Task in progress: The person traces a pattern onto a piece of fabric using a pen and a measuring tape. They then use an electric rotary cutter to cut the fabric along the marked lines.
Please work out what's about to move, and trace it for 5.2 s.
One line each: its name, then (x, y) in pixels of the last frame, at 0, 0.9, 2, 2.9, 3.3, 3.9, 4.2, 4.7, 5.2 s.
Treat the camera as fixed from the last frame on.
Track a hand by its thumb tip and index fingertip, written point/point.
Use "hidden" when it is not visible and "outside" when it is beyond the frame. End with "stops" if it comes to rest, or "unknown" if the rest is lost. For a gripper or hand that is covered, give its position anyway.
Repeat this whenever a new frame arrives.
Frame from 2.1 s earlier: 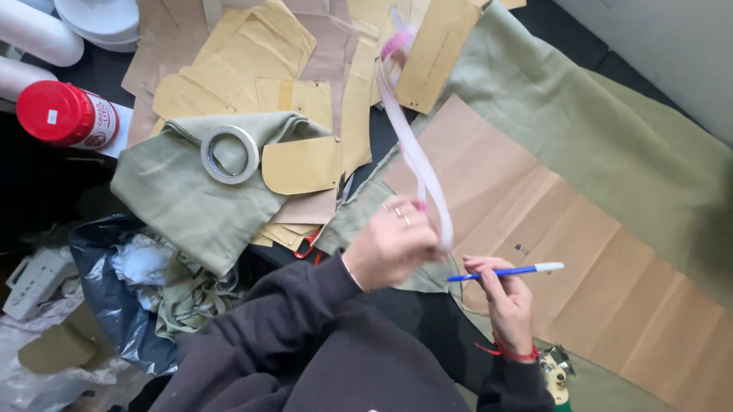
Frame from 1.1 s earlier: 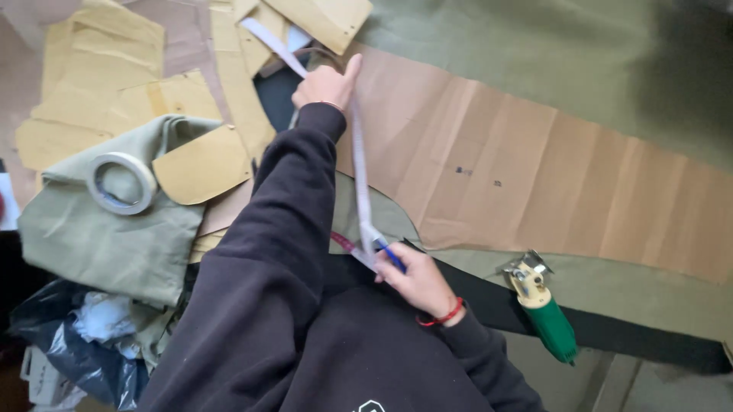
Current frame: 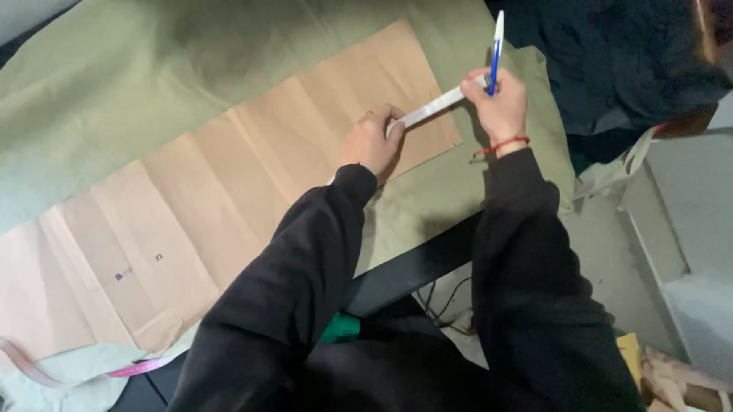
white and pink measuring tape: (143, 367) (460, 87) (446, 91) (417, 200) (434, 160) (434, 160) (434, 160) (434, 160) (258, 248)
blue pen with white cap: (496, 54) (499, 74) (544, 91) (472, 121) (493, 95) (519, 60) (491, 10) (513, 97) (546, 136)
long brown paper pattern: (218, 195) (218, 195) (218, 195) (218, 195) (260, 173) (263, 160) (257, 171) stops
left hand: (404, 127)/(404, 118) (433, 105)/(436, 87) (420, 101)/(490, 67) (411, 178)/(426, 162) (417, 168)/(417, 161) (472, 72)/(451, 11) (477, 83)/(441, 1) (475, 95)/(448, 7) (413, 196)/(403, 172)
right hand: (463, 84)/(468, 81) (480, 74)/(490, 71) (509, 70)/(508, 78) (458, 105)/(468, 101) (470, 89)/(488, 86) (494, 48)/(519, 34) outside (497, 80)/(500, 76) (526, 141)/(515, 148)

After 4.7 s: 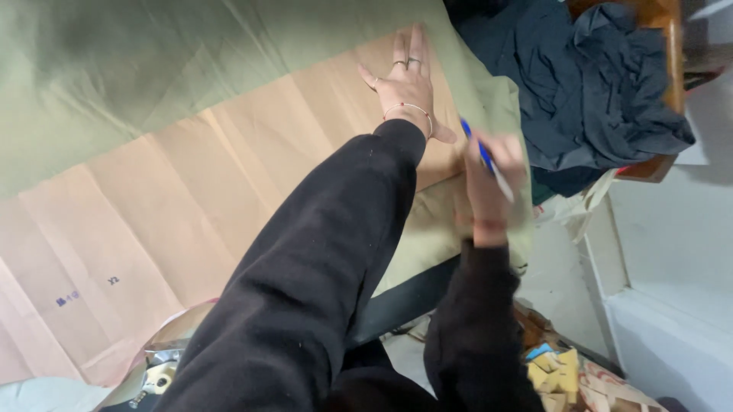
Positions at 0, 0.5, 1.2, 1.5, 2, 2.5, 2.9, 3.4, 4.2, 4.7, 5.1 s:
white and pink measuring tape: (178, 320) (176, 333) outside outside outside hidden hidden hidden hidden hidden hidden
blue pen with white cap: (487, 159) (514, 219) (313, 289) (329, 265) (232, 342) outside outside outside outside outside outside
long brown paper pattern: (189, 200) (189, 200) (189, 200) (220, 196) (139, 267) outside outside outside outside stops
green electric rotary cutter: (158, 378) (158, 378) (158, 378) (158, 378) (158, 378) (158, 378) (158, 378) (158, 378) (158, 378) (207, 400) outside
left hand: (446, 147)/(423, 42) (370, 260)/(360, 232) outside outside outside outside outside outside outside outside outside
right hand: (471, 136)/(475, 133) (496, 214)/(484, 216) (311, 259)/(307, 256) (327, 237)/(326, 236) (237, 301)/(268, 308) outside outside outside outside (206, 405)/(190, 374) outside/(251, 396)

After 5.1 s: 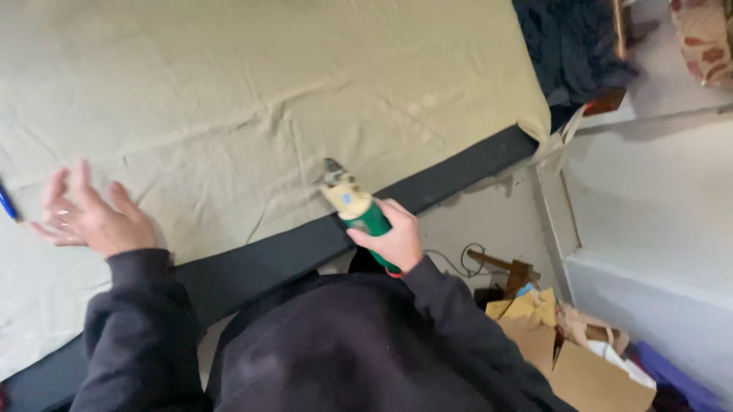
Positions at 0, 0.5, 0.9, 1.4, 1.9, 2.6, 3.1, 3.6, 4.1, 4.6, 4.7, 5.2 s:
green electric rotary cutter: (362, 215) (533, 194) (538, 166) (540, 142) (552, 121) (553, 121) (555, 134) (558, 131) (562, 148) (556, 128) (556, 124) (557, 107)
left hand: (113, 197)/(71, 173) (424, 170)/(435, 161) (492, 137)/(501, 123) (490, 138)/(494, 129) (522, 174)/(529, 161) (509, 111)/(512, 101) (504, 110)/(512, 101) (514, 73)/(516, 50) (498, 103)/(509, 69) (503, 117)/(515, 101) stops
right hand: (357, 233)/(366, 205) (529, 189)/(525, 190) (533, 160)/(536, 149) (535, 137)/(533, 137) (545, 114)/(542, 109) (548, 116)/(542, 111) (551, 127)/(546, 121) (553, 128)/(551, 121) (561, 153)/(554, 141) (552, 124)/(548, 118) (551, 120)/(548, 114) (552, 101)/(549, 96)

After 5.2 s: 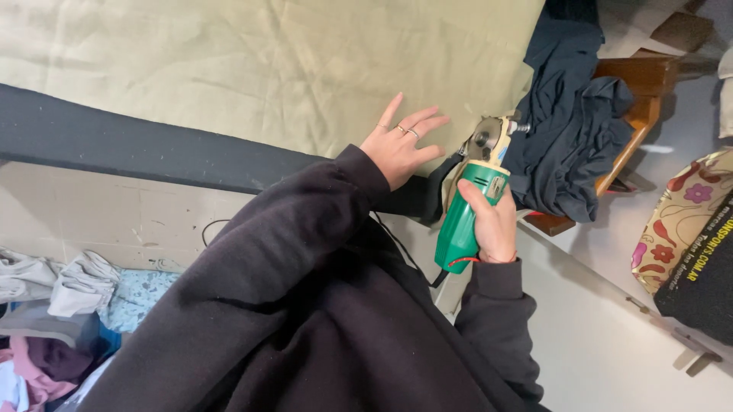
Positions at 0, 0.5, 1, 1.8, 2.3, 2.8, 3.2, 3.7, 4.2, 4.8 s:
green electric rotary cutter: (476, 192) (496, 159) (511, 124) (538, 55) (544, 47) (535, 43) (536, 67) (533, 80) (523, 97) (543, 43)
left hand: (414, 158)/(434, 153) (413, 157)/(434, 153) (417, 162)/(436, 155) (415, 240)/(423, 224) (423, 196)/(412, 188) (462, 215)/(444, 202) (458, 111)/(473, 60) outside outside outside
right hand: (466, 182)/(472, 174) (482, 151)/(489, 142) (499, 113)/(502, 105) (526, 38)/(520, 44) (532, 29)/(523, 40) (528, 29)/(519, 35) (524, 47)/(524, 42) (519, 76)/(524, 67) (510, 101)/(516, 84) (526, 41)/(530, 34)

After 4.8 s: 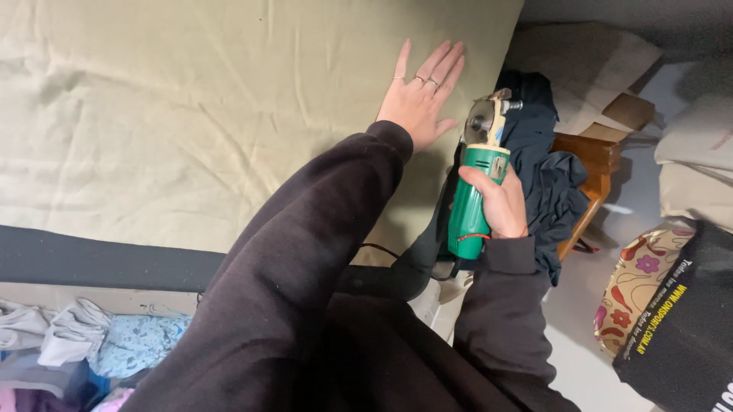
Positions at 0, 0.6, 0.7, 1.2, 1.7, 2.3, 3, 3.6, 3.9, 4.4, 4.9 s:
green electric rotary cutter: (481, 172) (495, 137) (497, 131) (531, 120) (553, 93) (547, 72) (512, 52) (478, 30) (459, 24) (484, 38) (467, 24)
left hand: (456, 124)/(461, 53) (454, 123)/(459, 55) (450, 125)/(457, 66) (432, 259)/(436, 252) (409, 295)/(401, 302) (447, 289)/(441, 304) (400, 178)/(412, 157) (403, 100)/(412, 72) (400, 99)/(410, 74) (385, 79)/(374, 36) (383, 79)/(375, 37)
right hand: (465, 172)/(472, 160) (481, 132)/(483, 127) (483, 126)/(485, 122) (521, 118)/(521, 106) (551, 121)/(549, 82) (550, 105)/(543, 71) (516, 83)/(507, 46) (484, 64)/(472, 25) (465, 54)/(454, 18) (490, 71)/(479, 25) (473, 56)/(462, 16)

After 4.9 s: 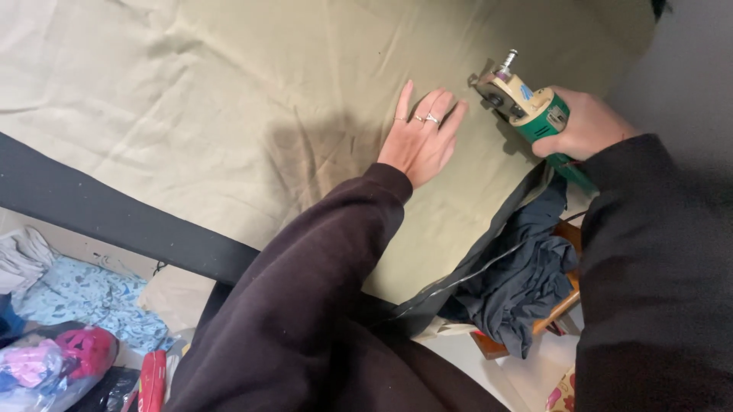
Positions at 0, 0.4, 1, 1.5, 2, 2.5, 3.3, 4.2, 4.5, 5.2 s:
green electric rotary cutter: (541, 119) (542, 120) (533, 114) (534, 108) (568, 180) (507, 303) (466, 363) (463, 369) stops
left hand: (453, 138)/(462, 103) (450, 136)/(460, 101) (447, 139)/(460, 103) (449, 127)/(461, 96) (445, 88)/(453, 34) (450, 256)/(457, 234) outside/(431, 367) outside/(421, 370) stops
right hand: (538, 149)/(537, 110) (540, 146)/(538, 104) (531, 143)/(530, 101) (533, 139)/(532, 96) (556, 218)/(566, 178) (497, 311)/(497, 276) outside/(585, 378) outside/(567, 409) outside outside/(562, 405)

